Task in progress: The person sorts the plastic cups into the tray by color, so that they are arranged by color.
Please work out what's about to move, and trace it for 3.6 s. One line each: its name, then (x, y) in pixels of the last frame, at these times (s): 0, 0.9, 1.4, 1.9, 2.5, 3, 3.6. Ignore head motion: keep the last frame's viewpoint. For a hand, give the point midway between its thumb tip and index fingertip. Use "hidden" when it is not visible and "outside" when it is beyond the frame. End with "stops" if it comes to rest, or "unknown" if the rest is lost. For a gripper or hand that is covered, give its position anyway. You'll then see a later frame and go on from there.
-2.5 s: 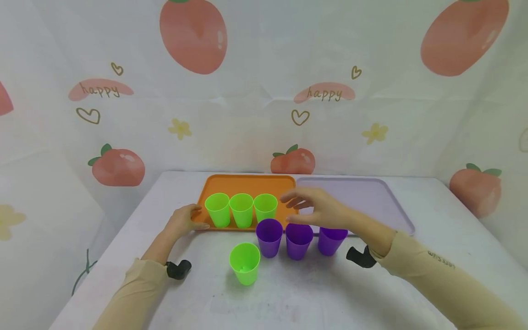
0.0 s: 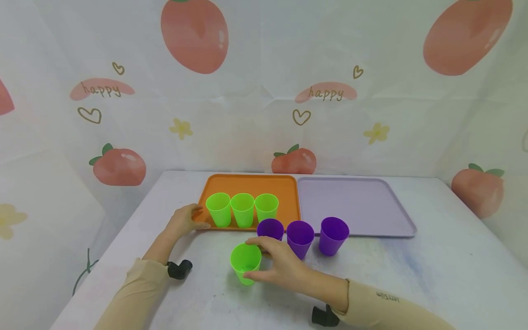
green plastic cup: (246, 263) (257, 261) (269, 253) (282, 242) (296, 220) (302, 208) (303, 199)
right hand: (242, 262) (253, 260) (266, 253) (280, 242) (296, 221) (303, 208) (304, 197)

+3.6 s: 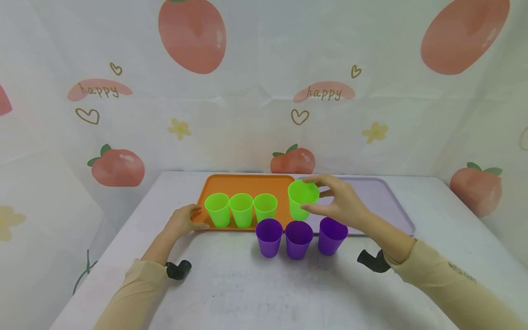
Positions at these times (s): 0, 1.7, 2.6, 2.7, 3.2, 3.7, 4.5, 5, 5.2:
green plastic cup: (302, 199) (289, 207) stops
right hand: (302, 197) (287, 202) (286, 205) (286, 205) (287, 204) (296, 198) (366, 201) (399, 219) (400, 223)

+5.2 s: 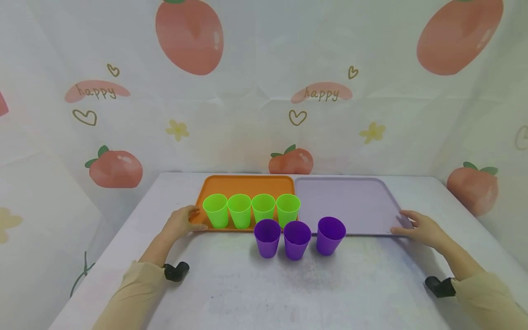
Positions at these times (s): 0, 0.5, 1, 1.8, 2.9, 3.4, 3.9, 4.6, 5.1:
purple plastic cup: (266, 238) (266, 238) (266, 238) (266, 238) (265, 229) (267, 211) (279, 191) (298, 181) (313, 191)
left hand: (198, 220) (195, 212) (216, 195) (267, 230) (266, 225) (268, 206) (280, 185) (301, 175) (315, 186)

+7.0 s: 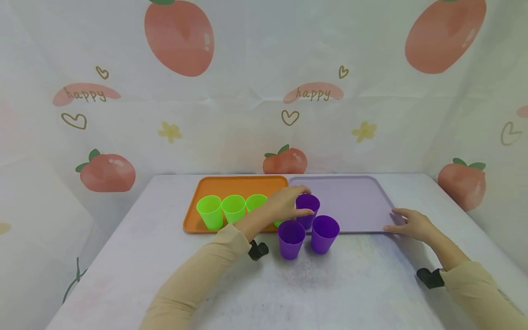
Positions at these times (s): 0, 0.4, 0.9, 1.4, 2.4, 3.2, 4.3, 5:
purple plastic cup: (290, 239) (290, 239) (290, 239) (290, 239) (291, 239) (290, 237) (294, 219) (305, 199)
left hand: (310, 205) (303, 210) (293, 223) (290, 233) (292, 236) (291, 234) (294, 218) (306, 198)

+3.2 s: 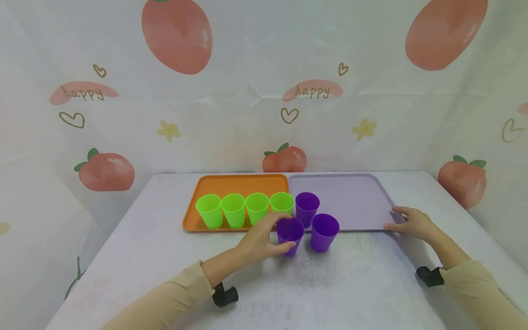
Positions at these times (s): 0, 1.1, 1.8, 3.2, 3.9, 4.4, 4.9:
purple plastic cup: (290, 236) (293, 218) (305, 198) (333, 189) (337, 201) (332, 204) (331, 205)
left hand: (290, 233) (294, 217) (306, 197) (335, 186) (339, 197) (334, 201) (333, 203)

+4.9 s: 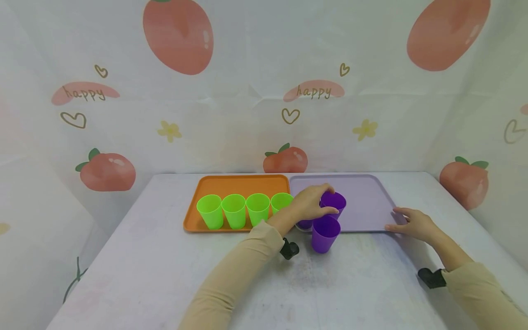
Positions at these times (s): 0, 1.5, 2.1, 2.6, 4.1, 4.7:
left hand: (335, 203) (326, 214) (321, 231) (324, 231) (330, 230) (332, 231)

